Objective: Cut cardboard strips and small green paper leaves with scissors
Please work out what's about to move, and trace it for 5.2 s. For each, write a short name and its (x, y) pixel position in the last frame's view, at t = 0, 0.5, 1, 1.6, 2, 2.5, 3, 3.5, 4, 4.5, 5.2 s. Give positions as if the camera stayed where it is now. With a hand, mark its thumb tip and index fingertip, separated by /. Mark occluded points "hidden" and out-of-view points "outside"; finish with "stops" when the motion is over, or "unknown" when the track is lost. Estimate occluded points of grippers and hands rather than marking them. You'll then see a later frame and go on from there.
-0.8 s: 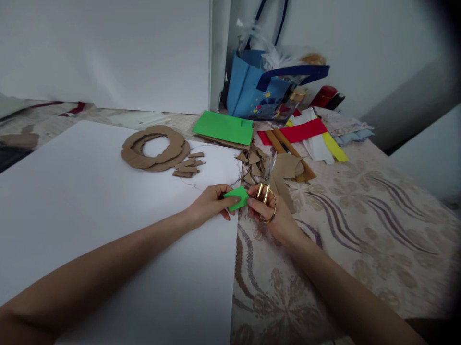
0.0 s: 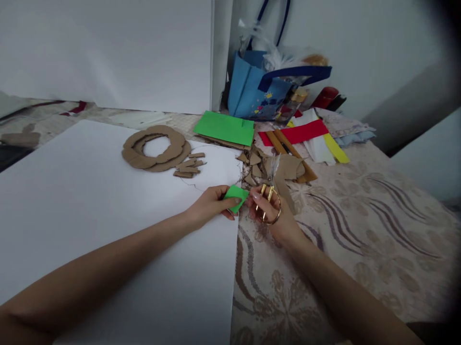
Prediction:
gold-handled scissors: (268, 189) (258, 194) (251, 201) (252, 206) (253, 209) (253, 210) (257, 206) (254, 210) stops
small green paper piece: (236, 198) (233, 192) (230, 190) (230, 190) (231, 190) (233, 190) (231, 185) (234, 183) (234, 183) (237, 188) (235, 188)
left hand: (245, 203)/(242, 203) (240, 194)/(237, 198) (237, 190)/(233, 194) (236, 191)/(232, 195) (239, 197)/(230, 184) (237, 200)/(234, 184) (234, 192)/(230, 190) (238, 194)/(234, 191) (238, 194)/(233, 192) (240, 199)/(236, 198) (239, 199)/(235, 200)
right hand: (254, 195)/(251, 197) (258, 195)/(249, 209) (248, 207)/(254, 223) (246, 214)/(257, 224) (248, 216)/(257, 229) (254, 215)/(254, 230) (256, 213)/(253, 223) (249, 220)/(252, 229) (250, 218)/(253, 229) (250, 217)/(252, 229) (250, 218)/(260, 232)

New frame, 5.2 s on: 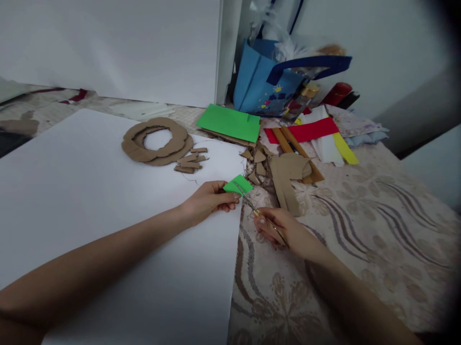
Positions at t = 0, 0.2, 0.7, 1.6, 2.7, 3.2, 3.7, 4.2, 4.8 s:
gold-handled scissors: (256, 212) (256, 214) (254, 213) (252, 212) (260, 208) (266, 198) (267, 197) (274, 198) (260, 204)
small green paper piece: (238, 186) (240, 189) (241, 194) (236, 195) (234, 186) (238, 198) (241, 191) (251, 206) (237, 185)
left hand: (242, 198)/(238, 198) (243, 202)/(239, 201) (244, 207)/(240, 207) (245, 207)/(240, 206) (237, 189)/(233, 185) (241, 201)/(238, 200) (242, 198)/(242, 195) (254, 218)/(252, 204) (237, 188)/(237, 181)
right hand: (252, 218)/(262, 233) (253, 219)/(261, 236) (252, 218)/(259, 235) (250, 217)/(258, 233) (258, 208)/(255, 224) (264, 200)/(260, 217) (263, 199)/(263, 216) (256, 208)/(257, 209) (256, 211)/(256, 222)

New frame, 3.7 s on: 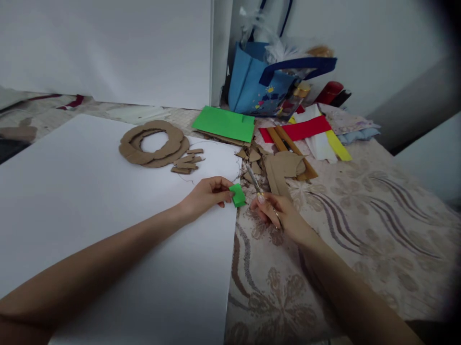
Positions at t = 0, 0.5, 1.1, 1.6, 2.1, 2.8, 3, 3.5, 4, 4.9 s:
gold-handled scissors: (260, 195) (267, 195) (254, 201) (247, 208) (246, 208) (255, 199) (257, 195) (258, 194) (259, 194) (263, 193)
small green paper piece: (236, 190) (246, 203) (231, 184) (233, 187) (233, 187) (224, 182) stops
small green paper piece: (239, 200) (239, 200) (239, 200) (239, 200) (239, 200) (239, 200) (239, 200) (236, 202) (232, 207) (245, 206)
left hand: (236, 196)/(237, 193) (248, 215)/(246, 202) (231, 186)/(232, 180) (232, 189)/(230, 178) (233, 190)/(228, 177) (228, 184)/(224, 171) (227, 187)/(228, 174) (237, 207)/(242, 198) (234, 212)/(231, 204) (243, 205)/(243, 210)
right hand: (255, 196)/(257, 212) (250, 205)/(252, 207) (250, 208)/(251, 219) (244, 214)/(246, 229) (244, 211)/(245, 230) (251, 201)/(254, 219) (256, 195)/(258, 214) (258, 194)/(258, 213) (258, 194)/(258, 213) (250, 202)/(253, 208)

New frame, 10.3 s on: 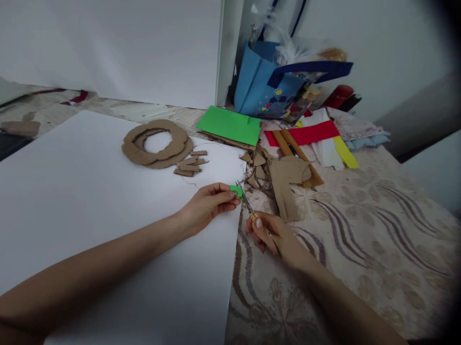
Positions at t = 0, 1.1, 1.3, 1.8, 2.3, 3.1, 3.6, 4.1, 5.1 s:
left hand: (238, 194)/(233, 195) (238, 198)/(235, 189) (239, 197)/(235, 190) (239, 197)/(233, 194) (237, 195)/(232, 195) (237, 196)/(233, 194) (236, 193)/(232, 189) stops

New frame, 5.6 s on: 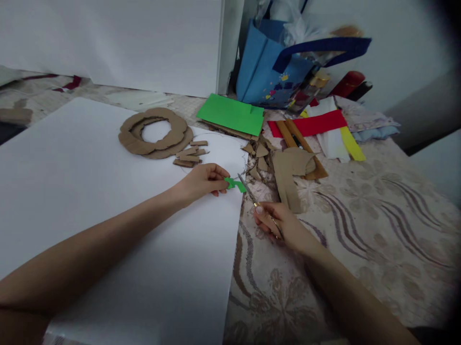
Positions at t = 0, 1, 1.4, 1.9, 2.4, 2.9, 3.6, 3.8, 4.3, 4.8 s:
gold-handled scissors: (256, 204) (257, 202) (257, 202) (272, 195) (272, 196) (258, 205) (253, 208) (253, 209) (251, 210) (254, 207)
small green paper piece: (230, 182) (224, 176) (227, 171) (215, 179) (215, 179) hidden hidden hidden hidden hidden
small green paper piece: hidden hidden hidden (249, 209) (250, 203) (239, 176) (240, 183) (240, 184) (224, 192) (221, 197)
left hand: (231, 186)/(229, 180) (226, 180)/(224, 179) (226, 174)/(227, 175) (249, 216)/(245, 220) (253, 210)/(247, 210) (240, 181)/(235, 184) (242, 188)/(235, 189) (242, 189)/(235, 189) (225, 194)/(219, 195) (218, 177)/(217, 176)
right hand: (253, 206)/(259, 225) (255, 202)/(257, 221) (253, 203)/(257, 222) (253, 205)/(255, 206) (254, 204)/(257, 210) (254, 209)/(254, 225) (250, 212)/(254, 231) (251, 213)/(259, 232) (248, 214)/(257, 232) (250, 209)/(255, 228)

